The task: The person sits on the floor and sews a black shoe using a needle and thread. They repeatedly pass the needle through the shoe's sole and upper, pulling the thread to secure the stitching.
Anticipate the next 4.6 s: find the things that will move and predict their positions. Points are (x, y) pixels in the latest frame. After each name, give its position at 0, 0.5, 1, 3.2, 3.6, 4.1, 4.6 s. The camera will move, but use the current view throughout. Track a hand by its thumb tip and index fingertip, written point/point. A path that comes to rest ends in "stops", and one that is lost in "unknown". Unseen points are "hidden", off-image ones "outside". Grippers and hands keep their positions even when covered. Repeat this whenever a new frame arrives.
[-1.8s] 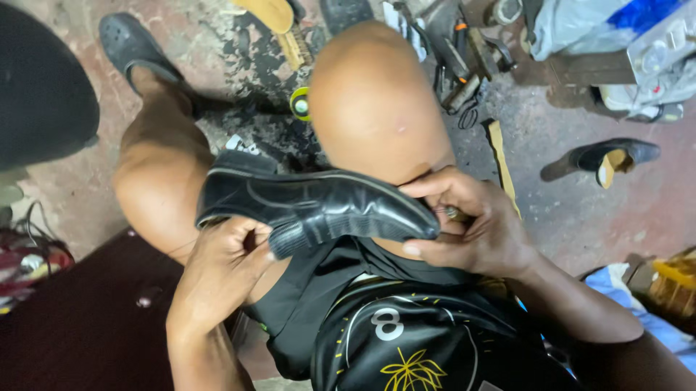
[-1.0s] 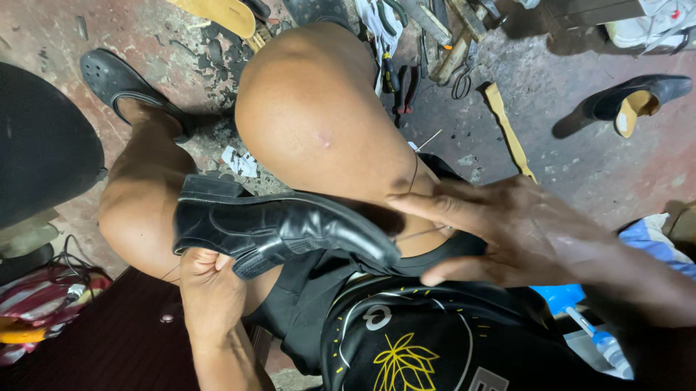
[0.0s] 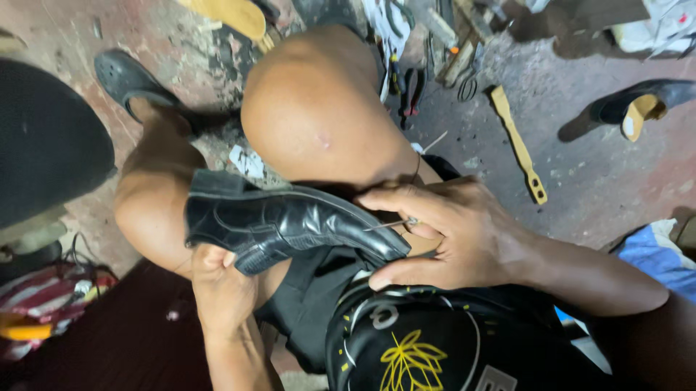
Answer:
black leather shoe: (294, 220) (282, 217) (281, 212) hidden (251, 247) (251, 277) (249, 269)
wooden-handled stitching awl: (411, 222) (391, 204) (387, 197) hidden hidden (490, 217) hidden
black sewing thread: (418, 168) hidden hidden hidden (112, 266) stops
left hand: (258, 240)/(256, 238) (256, 252)/(271, 242) (252, 236)/(256, 241) (433, 162)/(411, 85) (380, 285)/(341, 246) (356, 320)/(309, 341) (355, 308)/(315, 324)
right hand: (382, 291)/(363, 194) (359, 259)/(351, 195) (355, 242)/(345, 193) (409, 166)/(418, 185) (435, 224)/(437, 230) (515, 197)/(459, 190) (421, 308)/(385, 300)

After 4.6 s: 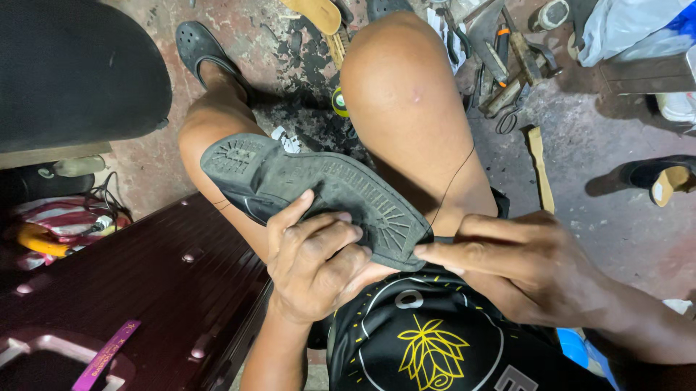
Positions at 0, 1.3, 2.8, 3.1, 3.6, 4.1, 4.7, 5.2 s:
black leather shoe: (313, 195) (315, 162) (311, 142) (333, 152) (335, 159) (333, 163) (325, 160) (389, 152)
wooden-handled stitching awl: hidden (432, 217) hidden hidden hidden hidden hidden (550, 146)
black sewing thread: (455, 179) (455, 179) (455, 179) (455, 179) (455, 179) (352, 177) (226, 175) (202, 196)
left hand: (391, 260)/(359, 254) (412, 239)/(395, 203) (412, 203)/(401, 136) (316, 193)/(288, 170) (319, 219)/(349, 163) (325, 228)/(358, 177) (312, 193)/(317, 168) (296, 198)/(256, 166)
right hand: (454, 270)/(425, 250) (461, 227)/(430, 216) (456, 180)/(438, 168) (459, 173)/(440, 164) (463, 186)/(447, 175) (457, 180)/(451, 177) (451, 174)/(438, 164) (511, 155)/(504, 144)

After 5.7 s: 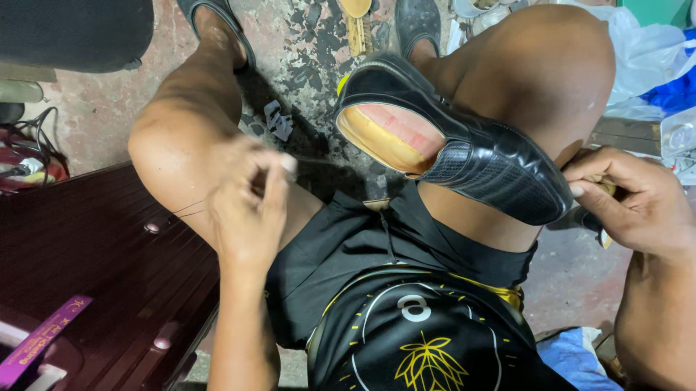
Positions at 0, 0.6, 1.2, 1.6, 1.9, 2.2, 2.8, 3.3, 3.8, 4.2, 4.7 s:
black leather shoe: (451, 147) (449, 149) (427, 158) (420, 169) (417, 168) (404, 170) (394, 174) (402, 176) (379, 185) (380, 186) (493, 159)
wooden-handled stitching awl: (601, 186) (600, 189) hidden hidden hidden hidden hidden hidden hidden hidden (600, 211)
black sewing thread: (194, 207) (228, 195) (284, 172) (276, 165) (281, 166) (275, 170) (266, 176) (269, 172) (313, 158) (521, 192) (574, 198)
left hand: (287, 167)/(277, 151) (359, 202)/(359, 201) (374, 157)/(381, 161) (371, 194)/(360, 195) (383, 193)/(376, 191) (383, 192)/(379, 188) (376, 188)/(380, 180) (368, 192)/(376, 180) (352, 203)/(357, 192) (339, 206)/(350, 204) (567, 246)/(553, 201)
right hand: (574, 189)/(565, 181) (571, 191)/(568, 185) (553, 199)/(542, 188) (564, 203)/(549, 190) (562, 208)/(558, 189) (547, 218)/(538, 185) (538, 220)/(524, 199) (544, 212)/(530, 186) (514, 210)/(536, 187) (522, 211)/(579, 198) (556, 230)/(619, 217)

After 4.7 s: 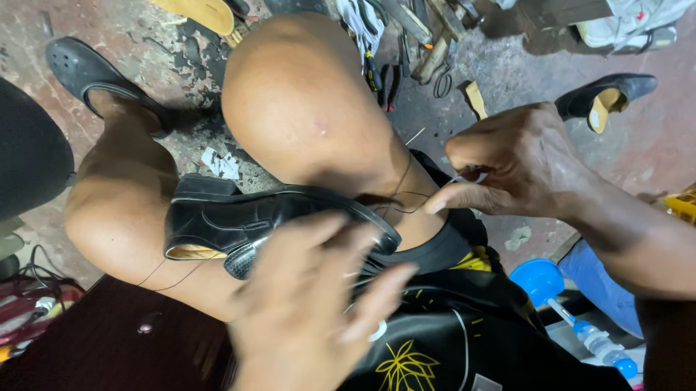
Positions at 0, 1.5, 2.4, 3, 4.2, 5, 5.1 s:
black leather shoe: (277, 220) (250, 229) (265, 226) (288, 225) (272, 229) (280, 229) (281, 231)
wooden-handled stitching awl: (474, 174) hidden hidden (419, 225) (405, 219) (412, 228) (429, 230)
black sewing thread: (402, 203) (400, 206) (401, 231) (167, 260) (175, 264) (164, 271) (160, 273)
left hand: (400, 271)/(364, 231) (420, 251)/(393, 124) (420, 240)/(386, 110) (251, 272)/(213, 257) (79, 299)/(76, 306) (255, 243)/(257, 242) (257, 242)/(259, 248)
right hand: (436, 214)/(500, 169) (512, 89)/(516, 65) (426, 238)/(412, 207) (383, 274)/(378, 197) (376, 262)/(366, 196) (394, 296)/(372, 180) (431, 284)/(413, 183)

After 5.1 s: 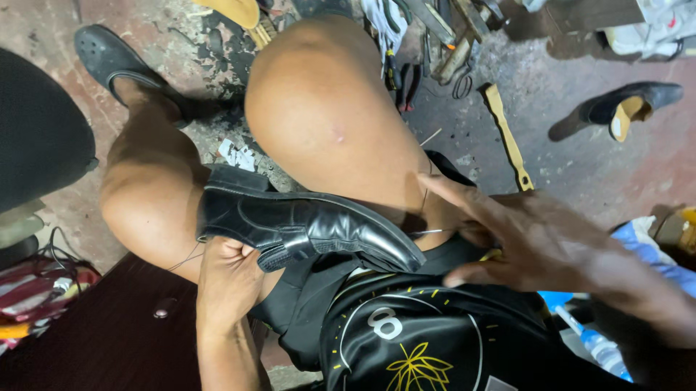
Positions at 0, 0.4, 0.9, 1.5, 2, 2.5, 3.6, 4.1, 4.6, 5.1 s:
black leather shoe: (307, 225) (308, 223) (304, 225) (306, 231) (287, 239) (251, 225) (314, 234) (263, 272) (252, 274) (251, 266)
wooden-handled stitching awl: (457, 231) (417, 228) (408, 227) (425, 221) (429, 189) (392, 169) hidden hidden (376, 82) (314, 313)
black sewing thread: (185, 261) (186, 258) (188, 260) (224, 263) (186, 260) (186, 260) (189, 270) (161, 288) (366, 210) (387, 202)
left hand: (283, 235)/(286, 241) (274, 237)/(269, 242) (269, 244)/(287, 233) (252, 267)/(247, 255) (418, 285)/(370, 221) (398, 270)/(347, 216) (320, 283)/(348, 222) (252, 258)/(257, 182) (236, 262)/(232, 186) (243, 271)/(232, 197)
right hand: (458, 287)/(442, 183) (392, 288)/(381, 203) (382, 272)/(372, 205) (412, 285)/(390, 211) (419, 200)/(418, 213) (373, 178)/(385, 201) (413, 238)/(401, 238) (441, 124)/(431, 106) (342, 90)/(354, 53) (340, 309)/(322, 299)

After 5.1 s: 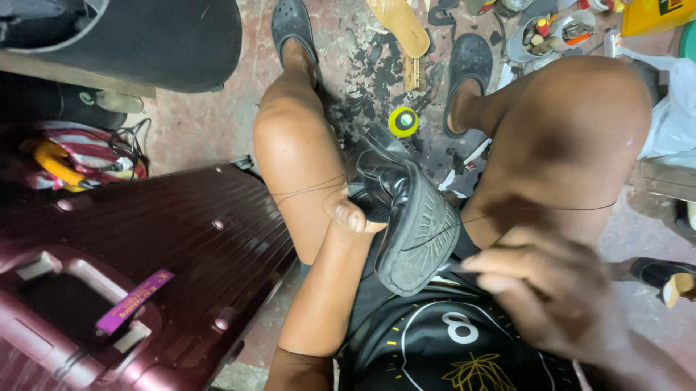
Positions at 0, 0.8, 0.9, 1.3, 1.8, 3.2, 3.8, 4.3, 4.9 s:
black leather shoe: (405, 212) (413, 215) (413, 215) (415, 216) (420, 221) (400, 298) (400, 297) (433, 277) (447, 270)
wooden-handled stitching awl: (462, 268) (458, 258) (459, 259) (479, 269) (501, 279) hidden hidden hidden hidden
black sewing thread: (544, 207) (544, 207) (544, 207) (544, 207) (544, 207) (544, 207) (544, 207) (589, 221) (571, 228)
left hand: (406, 210)/(419, 154) (417, 212)/(426, 158) (420, 210)/(429, 158) (423, 215)/(432, 164) (439, 286)/(454, 237) (430, 318)/(463, 321) (437, 334)/(472, 326) (354, 309)/(356, 316) (393, 308)/(377, 283)
right hand: (488, 275)/(484, 258) (481, 261)/(466, 245) (482, 267)/(464, 250) (488, 275)/(467, 251) (534, 295)/(515, 277) (554, 339)/(532, 304) (534, 310)/(529, 300) (545, 311)/(536, 297) (552, 299)/(544, 289)

